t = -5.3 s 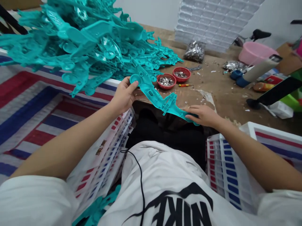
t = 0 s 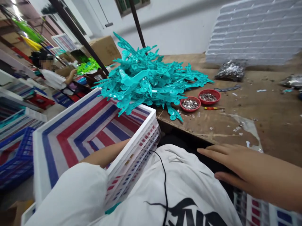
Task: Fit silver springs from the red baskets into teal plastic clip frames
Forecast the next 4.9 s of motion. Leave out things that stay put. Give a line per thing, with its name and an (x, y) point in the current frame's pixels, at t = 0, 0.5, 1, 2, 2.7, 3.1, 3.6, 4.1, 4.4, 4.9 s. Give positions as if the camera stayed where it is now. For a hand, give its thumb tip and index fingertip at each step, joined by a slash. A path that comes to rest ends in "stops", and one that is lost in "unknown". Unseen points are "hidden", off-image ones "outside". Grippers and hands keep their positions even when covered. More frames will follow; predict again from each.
teal plastic clip frame: hidden hidden hidden hidden hidden (166, 48) (221, 122) (215, 130) stops
red basket of silver springs: (209, 97) (209, 97) (209, 97) (209, 97) (209, 97) (209, 97) (209, 97) (209, 97) (207, 96) (215, 105)
left hand: (153, 130)/(155, 137) (150, 125)/(144, 132) (214, 97)/(200, 121) (215, 114)/(216, 128) (178, 81)/(176, 72) (164, 65)/(169, 64) (177, 136)/(187, 142) (195, 134)/(204, 130) (198, 129)/(205, 126) (198, 120)/(203, 114)
right hand: (213, 168)/(195, 153) (217, 167)/(201, 152) (210, 132)/(210, 136) (199, 128)/(196, 127) (205, 135)/(201, 136) (202, 142)/(198, 141) (250, 129)/(245, 114) (229, 132)/(228, 126) (213, 106)/(210, 101) (217, 108)/(215, 108)

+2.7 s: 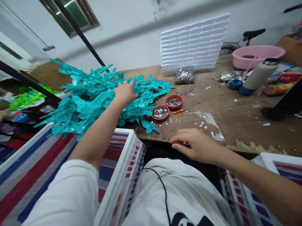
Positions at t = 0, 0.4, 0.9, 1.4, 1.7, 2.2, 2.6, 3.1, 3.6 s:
teal plastic clip frame: hidden (115, 70) (186, 123) (188, 130) (185, 132) (186, 132) (186, 132) (183, 131) (182, 132)
red basket of silver springs: (174, 102) (174, 102) (174, 102) (174, 102) (172, 101) (180, 107) (182, 107) (183, 107) (185, 108)
red basket of square metal clips: (160, 113) (160, 113) (160, 113) (160, 113) (160, 113) (162, 113) (166, 113) stops
left hand: (140, 96)/(136, 88) (120, 85)/(126, 83) (153, 153)/(163, 155) (171, 141)/(179, 134) (173, 135)/(178, 130) (171, 126)/(174, 119) (175, 127)/(179, 119) (177, 144)/(183, 141) (172, 121)/(171, 118)
right hand: (172, 145)/(170, 147) (173, 152)/(170, 151) (208, 122)/(201, 111) (198, 128)/(196, 122) (179, 109)/(176, 105) (183, 110)/(182, 110) (187, 106)/(186, 106) (190, 107)/(190, 106) (187, 112)/(183, 108)

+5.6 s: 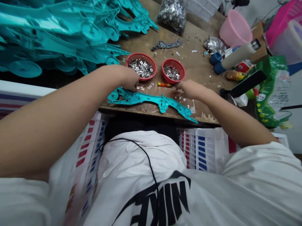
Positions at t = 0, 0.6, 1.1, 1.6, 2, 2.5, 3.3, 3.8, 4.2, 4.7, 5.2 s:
left hand: (135, 92)/(133, 90) (135, 89)/(132, 89) (136, 74)/(137, 72) unknown
right hand: (177, 95)/(174, 93) (180, 99)/(175, 100) (183, 97)/(179, 95) (183, 97)/(179, 93) (185, 95)/(181, 89) (189, 93)/(184, 86) (192, 94)/(187, 86) (194, 94)/(187, 86) stops

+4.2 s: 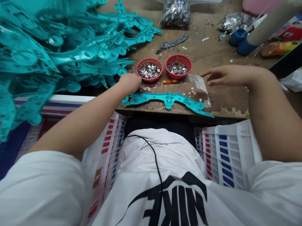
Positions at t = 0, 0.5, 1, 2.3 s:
left hand: (138, 88)/(139, 84) (141, 89)/(141, 89) (138, 91)/(138, 85) (135, 90)/(137, 87)

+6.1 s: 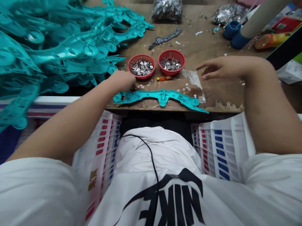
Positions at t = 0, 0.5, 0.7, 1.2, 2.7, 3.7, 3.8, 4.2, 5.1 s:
yellow and red screwdriver: (164, 78) (164, 78) (164, 78) (164, 78) (164, 78) (164, 78) (164, 78) (164, 78) (171, 74)
right hand: (201, 78)/(194, 70) (199, 79)/(193, 70) (198, 81)/(192, 72) (200, 81)/(193, 71) (201, 80)/(194, 72) (194, 82)/(188, 73) (193, 83)/(186, 76) (180, 83)/(173, 81) (182, 79)/(179, 79)

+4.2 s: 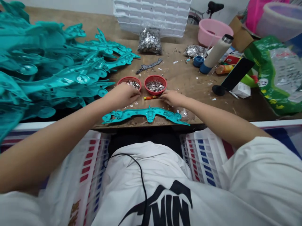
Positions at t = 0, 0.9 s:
left hand: (138, 95)/(139, 97) (131, 100)/(133, 100)

